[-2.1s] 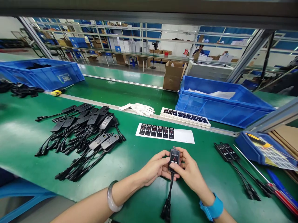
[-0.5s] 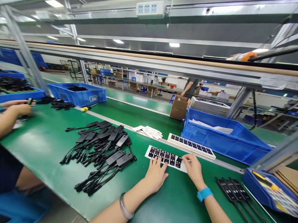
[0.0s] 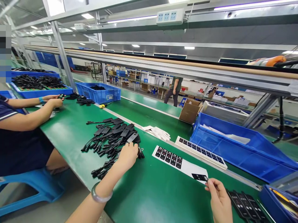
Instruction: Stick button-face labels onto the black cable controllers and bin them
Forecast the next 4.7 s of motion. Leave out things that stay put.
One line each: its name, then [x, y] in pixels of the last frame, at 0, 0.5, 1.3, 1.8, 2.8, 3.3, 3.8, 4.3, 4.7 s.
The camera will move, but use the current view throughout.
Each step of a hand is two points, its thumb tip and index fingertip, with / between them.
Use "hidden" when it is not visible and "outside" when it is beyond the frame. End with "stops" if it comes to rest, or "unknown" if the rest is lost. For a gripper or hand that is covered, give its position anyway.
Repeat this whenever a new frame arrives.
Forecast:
black cable controller: [136, 151] [181, 175] [190, 194] [191, 195] [187, 189] [186, 186] hidden hidden hidden
black button-face label: [200, 177] [202, 184] [192, 193] [192, 194] [188, 188] [186, 185] hidden hidden hidden
left hand: [135, 152]/[136, 150] [189, 174]/[185, 177] [194, 209]/[193, 191] [195, 209]/[194, 192] [187, 185]/[191, 185] [191, 183]/[188, 183] unknown
right hand: [208, 180]/[207, 180] [212, 183]/[210, 184] [195, 184]/[196, 188] [195, 184]/[197, 188] [181, 194]/[186, 178] [188, 184]/[184, 176] unknown

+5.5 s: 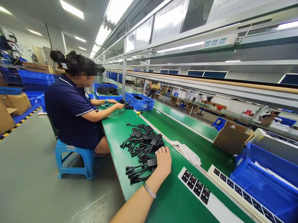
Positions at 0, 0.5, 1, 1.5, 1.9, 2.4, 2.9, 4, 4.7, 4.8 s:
black cable controller: [156, 160] [183, 151] [214, 215] outside outside outside outside outside outside outside
left hand: [165, 154]/[166, 147] [180, 154]/[181, 144] outside/[215, 218] outside outside outside outside outside outside/[224, 217] [208, 215]/[213, 205]

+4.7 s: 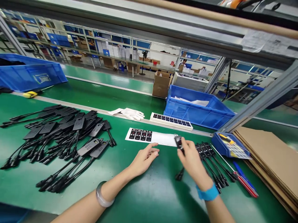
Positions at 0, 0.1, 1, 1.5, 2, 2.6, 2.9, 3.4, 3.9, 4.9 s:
black cable controller: [179, 143] [200, 144] hidden hidden hidden [193, 153] stops
black cable controller: hidden hidden hidden [102, 144] [133, 135] [159, 155] [160, 155] [161, 155] [160, 156] [159, 149]
black button-face label: [179, 143] [200, 144] hidden hidden hidden [193, 153] stops
black button-face label: [149, 136] [149, 136] [153, 133] hidden hidden [162, 156] [162, 157] [162, 157] [161, 158] [159, 149]
left hand: [157, 152]/[158, 144] [149, 150]/[153, 141] [147, 148]/[143, 139] [119, 133]/[114, 125] [140, 137]/[139, 134] [163, 169]/[163, 154] [163, 168]/[164, 154] [164, 165]/[165, 154] [164, 166]/[163, 156] [156, 147]/[159, 144]
right hand: [179, 148]/[181, 138] [202, 148]/[200, 142] [156, 131]/[158, 131] unknown

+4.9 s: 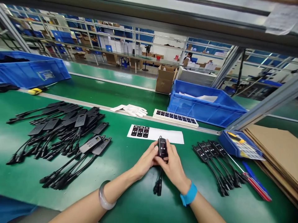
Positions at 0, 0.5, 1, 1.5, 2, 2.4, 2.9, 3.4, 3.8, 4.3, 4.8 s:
black cable controller: [162, 148] [207, 150] [201, 155] stops
black cable controller: [90, 144] [90, 144] [90, 144] [90, 143] [142, 137] [157, 153] [165, 158] [158, 152] [160, 151] [164, 156] [163, 158]
black button-face label: [162, 148] [182, 152] [201, 155] stops
black button-face label: [146, 132] [146, 132] [145, 133] [167, 146] [168, 149] [171, 152] [168, 157] [177, 152] [176, 153] [174, 156] [165, 158]
left hand: [160, 146]/[162, 142] [148, 149]/[152, 142] [136, 140]/[138, 137] [96, 136]/[99, 134] [146, 138]/[144, 131] [164, 155]/[159, 150] [168, 171]/[166, 153] [153, 158]/[164, 147] [162, 158]/[163, 151] [169, 164]/[167, 156] [163, 167]/[167, 155]
right hand: [160, 154]/[163, 139] [209, 148]/[209, 145] [148, 130]/[147, 129] [173, 145]/[174, 145] [176, 146]/[175, 148] [178, 146]/[178, 148] [172, 150]/[173, 150] [183, 147]/[184, 146] [181, 147]/[182, 148] [179, 149]/[180, 149] [168, 168]/[166, 169]

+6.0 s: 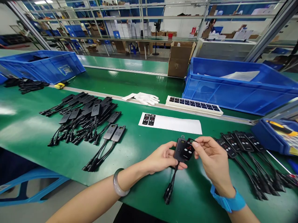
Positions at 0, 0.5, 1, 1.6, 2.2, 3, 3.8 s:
black cable controller: [182, 150] [182, 152] [178, 152] [182, 152] [182, 152] [183, 153] [176, 146]
black button-face label: [187, 150] [184, 152] [200, 144] [184, 152] [183, 152] [184, 153] [176, 146]
left hand: [187, 163]/[183, 149] [187, 163]/[185, 149] [184, 153]/[182, 150] [188, 168]/[186, 150] [187, 163]/[186, 149] [187, 164]/[185, 151] [175, 141]/[176, 144]
right hand: [194, 143]/[195, 142] [187, 145]/[189, 144] [206, 137]/[206, 137] [187, 145]/[189, 144] [187, 146]/[188, 145] [186, 144]/[188, 145] [173, 155]/[177, 134]

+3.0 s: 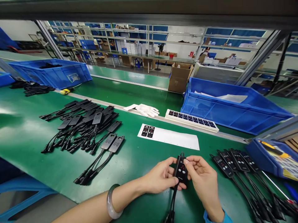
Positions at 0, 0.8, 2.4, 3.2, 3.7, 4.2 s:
black cable controller: [181, 169] [174, 161] hidden hidden hidden hidden
black cable controller: [116, 144] [116, 144] [116, 144] [116, 144] [128, 149] [176, 153]
black button-face label: [182, 169] [174, 161] hidden hidden hidden hidden
black button-face label: [151, 131] [151, 131] [148, 135] [148, 130] [186, 154] [194, 157]
left hand: [185, 181]/[183, 167] [174, 155]/[175, 159] [174, 161]/[172, 146] unknown
right hand: [184, 160]/[186, 161] [171, 170]/[176, 148] [152, 131]/[151, 132] [158, 129]/[158, 130] [196, 156]/[196, 154] [205, 153]/[204, 154]

